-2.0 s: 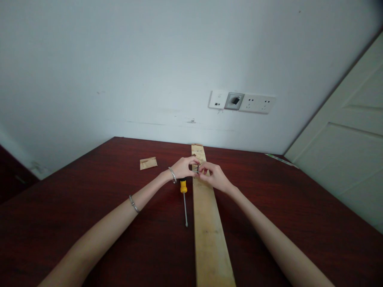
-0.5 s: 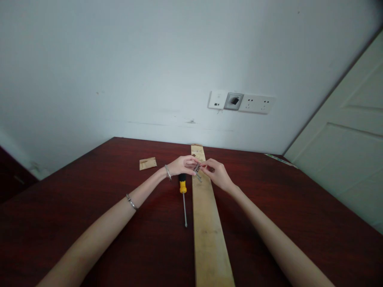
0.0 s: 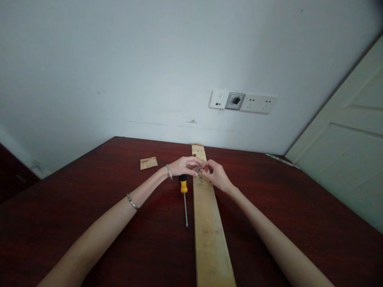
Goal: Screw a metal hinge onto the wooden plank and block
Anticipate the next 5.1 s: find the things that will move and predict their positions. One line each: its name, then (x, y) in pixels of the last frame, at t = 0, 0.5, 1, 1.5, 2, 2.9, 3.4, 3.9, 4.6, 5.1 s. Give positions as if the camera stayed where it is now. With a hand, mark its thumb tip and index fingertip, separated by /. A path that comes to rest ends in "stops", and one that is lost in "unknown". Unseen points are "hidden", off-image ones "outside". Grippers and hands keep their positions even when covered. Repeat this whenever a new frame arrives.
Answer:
small metal hinge: (198, 168) (196, 170) (194, 165) (197, 167) (199, 169) (199, 166) (200, 165) (184, 152) (174, 142) (155, 142)
left hand: (197, 177)/(201, 165) (194, 179)/(199, 167) (194, 171)/(194, 160) (197, 175)/(199, 163) (198, 178)/(201, 167) (201, 175)/(204, 161) (200, 170)/(201, 162) (187, 156)/(186, 150) (178, 146)/(176, 140) (158, 147)/(157, 142)
right hand: (201, 170)/(202, 170) (205, 170)/(207, 169) (205, 172)/(203, 173) (199, 173)/(198, 172) (200, 178)/(201, 175) (202, 173)/(204, 170) (204, 170)/(206, 168) (208, 177)/(205, 176) (200, 179)/(195, 172) (201, 178)/(199, 177)

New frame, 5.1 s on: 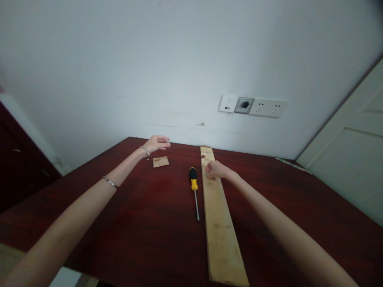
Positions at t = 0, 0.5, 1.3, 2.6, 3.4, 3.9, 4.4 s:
small metal hinge: (168, 142) (135, 156) (130, 164) (128, 166) (128, 168) (131, 166) (134, 164)
bunch of metal screws: (208, 173) (208, 175) (204, 170) (135, 170) stops
left hand: (171, 146)/(170, 141) (137, 162)/(139, 156) (129, 168)/(132, 164) (126, 171)/(129, 169) (128, 172)/(128, 171) (132, 170)/(130, 170) (133, 169)/(136, 164)
right hand: (210, 178)/(209, 176) (211, 177)/(208, 177) (208, 172)/(205, 172) (137, 170)/(134, 170) (145, 171)/(142, 167) (171, 158)/(167, 157) (194, 167)/(189, 166)

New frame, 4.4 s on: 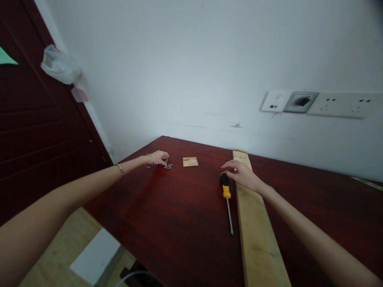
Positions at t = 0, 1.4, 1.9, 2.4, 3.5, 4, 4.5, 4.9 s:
yellow and black screwdriver: (227, 195) (227, 195) (227, 195) (208, 182) (142, 190) (148, 187) stops
left hand: (166, 165)/(168, 160) (173, 163)/(168, 162) (172, 162)/(170, 159) (160, 154)/(158, 153) (157, 157)/(158, 157) (185, 158)/(191, 153) (233, 166)/(256, 169) (234, 168)/(251, 175)
right hand: (227, 171)/(221, 169) (226, 171)/(221, 167) (235, 184)/(221, 183) (214, 180)/(213, 179) (154, 198)/(159, 184) (211, 185)/(211, 178) (243, 236)/(262, 216) (250, 239)/(262, 215)

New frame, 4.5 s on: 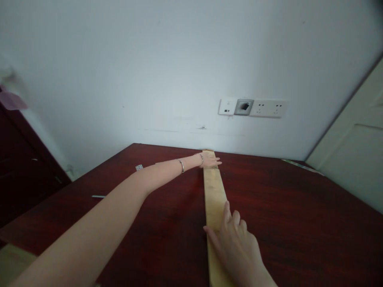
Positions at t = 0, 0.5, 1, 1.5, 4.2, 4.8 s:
long wooden plank: (216, 207) (218, 203) (205, 162) (141, 149) (108, 167) (108, 167)
left hand: (202, 165)/(220, 164) (203, 167)/(217, 171) (174, 151)/(185, 144) (116, 154)/(122, 145) (180, 168)/(182, 158) unknown
right hand: (208, 226)/(222, 204) (214, 227)/(222, 204) (230, 188)/(219, 164) (193, 154)/(191, 139) (226, 180)/(223, 176) (227, 180)/(224, 176)

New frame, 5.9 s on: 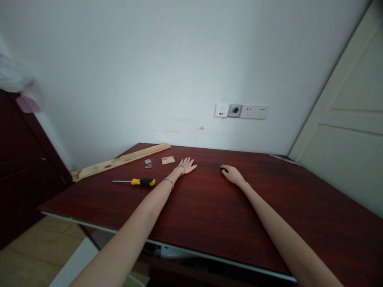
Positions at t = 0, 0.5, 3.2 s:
right hand: (223, 170)/(220, 167) (223, 171)/(220, 167) (161, 154)/(156, 148)

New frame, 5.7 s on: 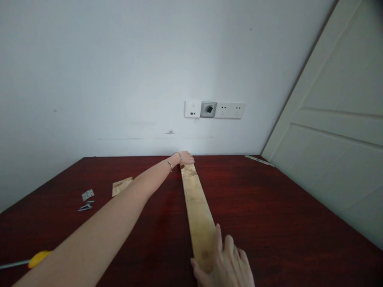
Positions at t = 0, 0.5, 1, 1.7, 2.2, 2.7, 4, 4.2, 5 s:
long wooden plank: (197, 207) (196, 209) (197, 217) (199, 223) (194, 226) (193, 224) (193, 220) stops
small wooden block: (121, 186) (121, 186) (121, 186) (121, 186) (121, 186) (121, 186) (126, 185) (134, 181) (169, 197)
left hand: (186, 163)/(191, 164) (186, 163)/(193, 164) (179, 172)/(180, 165) (198, 240)/(185, 200) (191, 245)/(184, 198) (190, 246)/(182, 200) (120, 194)/(128, 177) (129, 190)/(136, 173) (161, 208)/(170, 192)
right hand: (201, 255)/(215, 227) (195, 256)/(211, 231) (201, 249)/(208, 236) (199, 195)/(199, 181) (194, 198)/(189, 187) (195, 197)/(191, 183) (203, 186)/(198, 180) (203, 184)/(198, 177) (192, 201)/(190, 180)

